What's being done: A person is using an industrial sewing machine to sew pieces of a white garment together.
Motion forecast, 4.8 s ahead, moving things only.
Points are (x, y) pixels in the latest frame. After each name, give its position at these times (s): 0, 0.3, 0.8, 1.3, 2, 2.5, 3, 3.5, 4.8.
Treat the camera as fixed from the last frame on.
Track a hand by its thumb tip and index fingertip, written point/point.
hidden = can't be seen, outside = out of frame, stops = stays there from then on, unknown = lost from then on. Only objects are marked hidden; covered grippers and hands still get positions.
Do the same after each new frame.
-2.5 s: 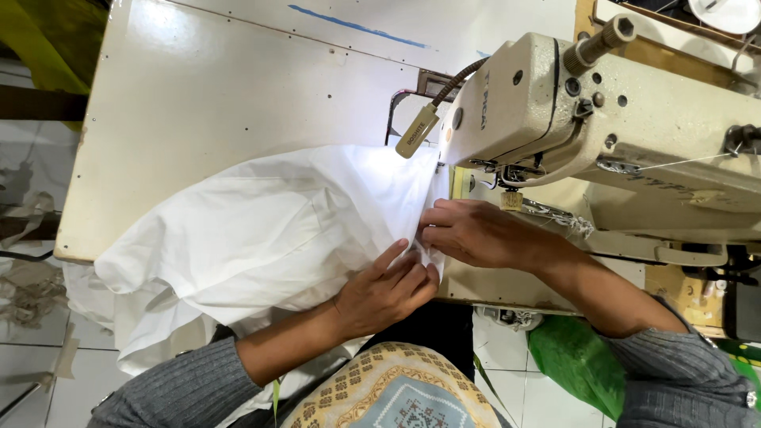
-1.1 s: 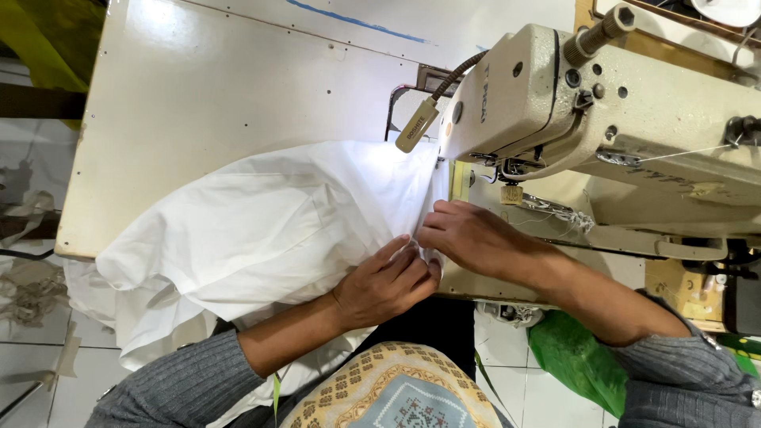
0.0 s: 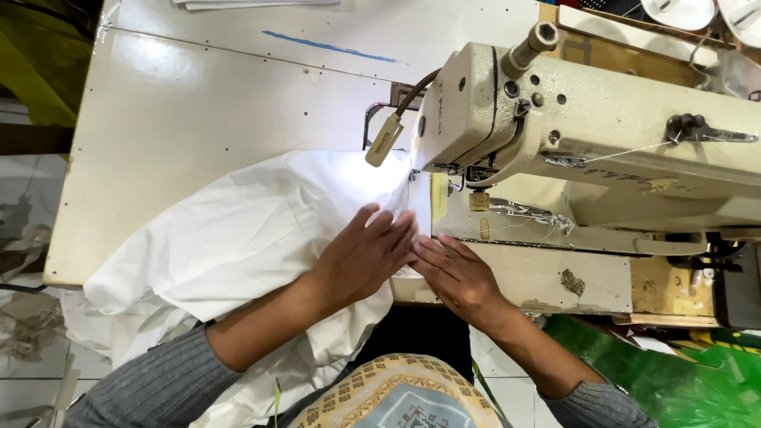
white garment: (256, 250) (257, 249) (257, 246) (255, 242) (253, 244) (256, 239) (253, 230) (259, 218) (252, 276)
left hand: (405, 257)/(415, 229) (410, 254)/(404, 233) (401, 250)/(422, 216) (408, 255)/(413, 218) (401, 268)/(415, 241) (399, 249)/(408, 236) (398, 233)/(406, 219) (399, 200)/(404, 190) (391, 292)/(408, 289)
right hand: (422, 273)/(408, 262) (426, 273)/(412, 262) (421, 273)/(407, 262) (422, 274)/(410, 260) (428, 273)/(411, 258) (431, 271)/(415, 253) (428, 252)/(411, 235) (425, 222)/(409, 206) (406, 280)/(407, 271)

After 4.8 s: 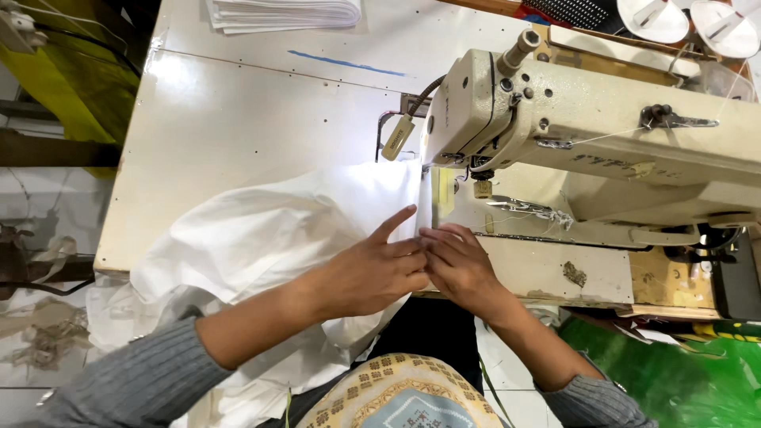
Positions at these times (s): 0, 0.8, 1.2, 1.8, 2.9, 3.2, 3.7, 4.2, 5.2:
white garment: (279, 259) (289, 243) stops
left hand: (405, 274)/(421, 270) (402, 265)/(430, 230) (404, 253)/(425, 242) (422, 271)/(422, 273) (409, 275)/(415, 279) (407, 267)/(419, 273) (431, 279)/(416, 239) (426, 281)/(442, 210) (424, 291)/(428, 236)
right hand: (418, 264)/(419, 257) (438, 263)/(426, 256) (434, 268)/(427, 265) (430, 240)/(415, 239) (417, 234)/(423, 244) (429, 259)/(414, 245) (436, 270)/(419, 255) stops

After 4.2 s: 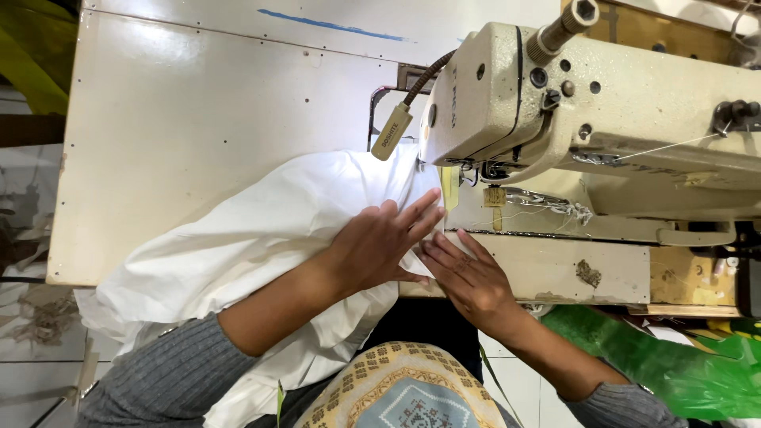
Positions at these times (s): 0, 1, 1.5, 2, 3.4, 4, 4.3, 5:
white garment: (264, 252) (264, 252) (261, 245) (260, 237) (273, 263) (262, 265) stops
left hand: (423, 286)/(443, 209) (421, 299)/(426, 240) (422, 290)/(423, 238) (418, 265)/(421, 217) (359, 140)/(357, 139) (415, 284)/(406, 241) (387, 241)/(399, 241) (408, 278)/(414, 265)
right hand: (431, 275)/(417, 262) (431, 277)/(416, 265) (430, 273)/(413, 259) (431, 254)/(412, 237) (411, 212)/(424, 219) (430, 263)/(420, 252) (420, 267)/(407, 256) (422, 231)/(405, 233)

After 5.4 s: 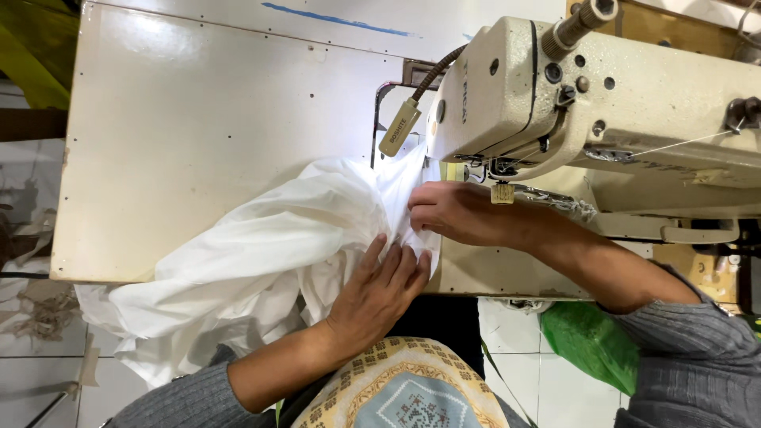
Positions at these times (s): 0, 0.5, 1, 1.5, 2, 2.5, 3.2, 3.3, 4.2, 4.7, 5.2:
left hand: (411, 274)/(423, 257) (409, 275)/(421, 258) (407, 270)/(424, 255) (422, 276)/(421, 277) (425, 279)/(420, 277) (425, 283)/(424, 280) (430, 290)/(436, 236) (431, 291)/(437, 238) (428, 280)/(428, 248) (426, 284)/(432, 242) (426, 314)/(421, 257)
right hand: (418, 214)/(411, 220) (420, 228)/(426, 231) (435, 229)/(425, 231) (435, 231)/(425, 230) (425, 242)/(424, 245) (410, 234)/(418, 237) (442, 265)/(430, 257) (445, 261)/(442, 251) (450, 259)/(435, 248) stops

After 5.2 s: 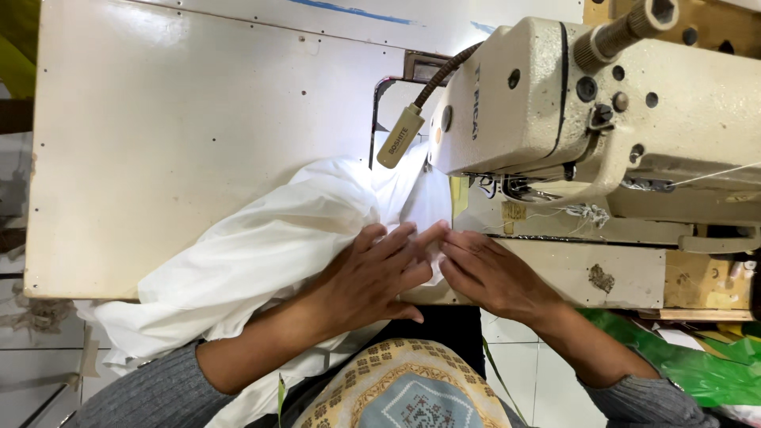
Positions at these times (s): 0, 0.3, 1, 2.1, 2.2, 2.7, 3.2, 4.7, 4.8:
white garment: (269, 265) (269, 265) (271, 261) (271, 245) (271, 243) (270, 233) (274, 277) (262, 289) (262, 286)
left hand: (424, 328)/(419, 268) (424, 320)/(434, 251) (429, 315)/(431, 249) (421, 254)/(424, 204) (422, 245)/(421, 199) (414, 201)/(412, 172) (351, 204)/(361, 177) (408, 286)/(403, 278) (408, 285)/(404, 278)
right hand: (450, 272)/(436, 258) (455, 277)/(440, 262) (456, 276)/(446, 260) (449, 229)/(438, 214) (451, 223)/(439, 209) (434, 209)/(426, 200) (419, 278)/(426, 251) (433, 267)/(423, 259) (432, 268)/(419, 261)

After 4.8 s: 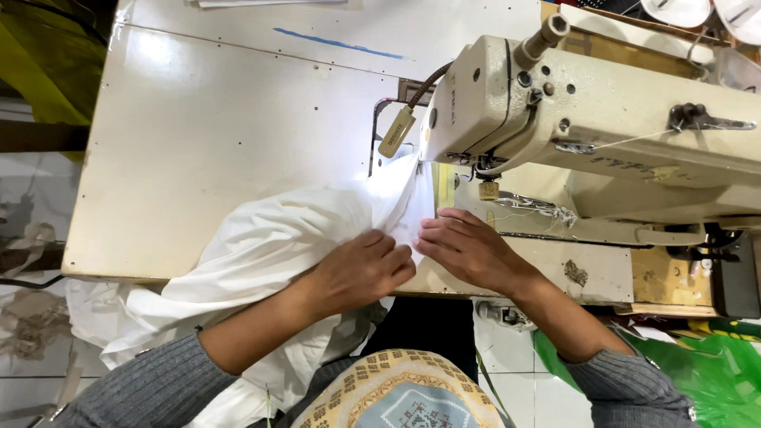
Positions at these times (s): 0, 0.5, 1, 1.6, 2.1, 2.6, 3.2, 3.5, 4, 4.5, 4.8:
white garment: (277, 267) (280, 263) (279, 264) (280, 263) (283, 258) (285, 257) (286, 251) (287, 244) (289, 233) (291, 244) (289, 262)
left hand: (406, 269)/(402, 264) (405, 277)/(413, 269) (408, 282)/(414, 272) (417, 274)/(416, 229) (414, 279)/(428, 217) (416, 285)/(424, 229) (410, 265)/(421, 220) (416, 255)/(417, 206) (412, 232)/(420, 183) (408, 215)/(400, 212) (415, 275)/(432, 267)
right hand: (427, 252)/(415, 246) (406, 223)/(407, 223) (410, 234)/(412, 238) (427, 262)/(415, 251) (433, 261)/(418, 247) (436, 267)/(418, 248) (437, 256)/(414, 234) (436, 240)/(416, 221) (432, 224)/(415, 204) (437, 224)/(414, 207) (431, 248)/(414, 232)

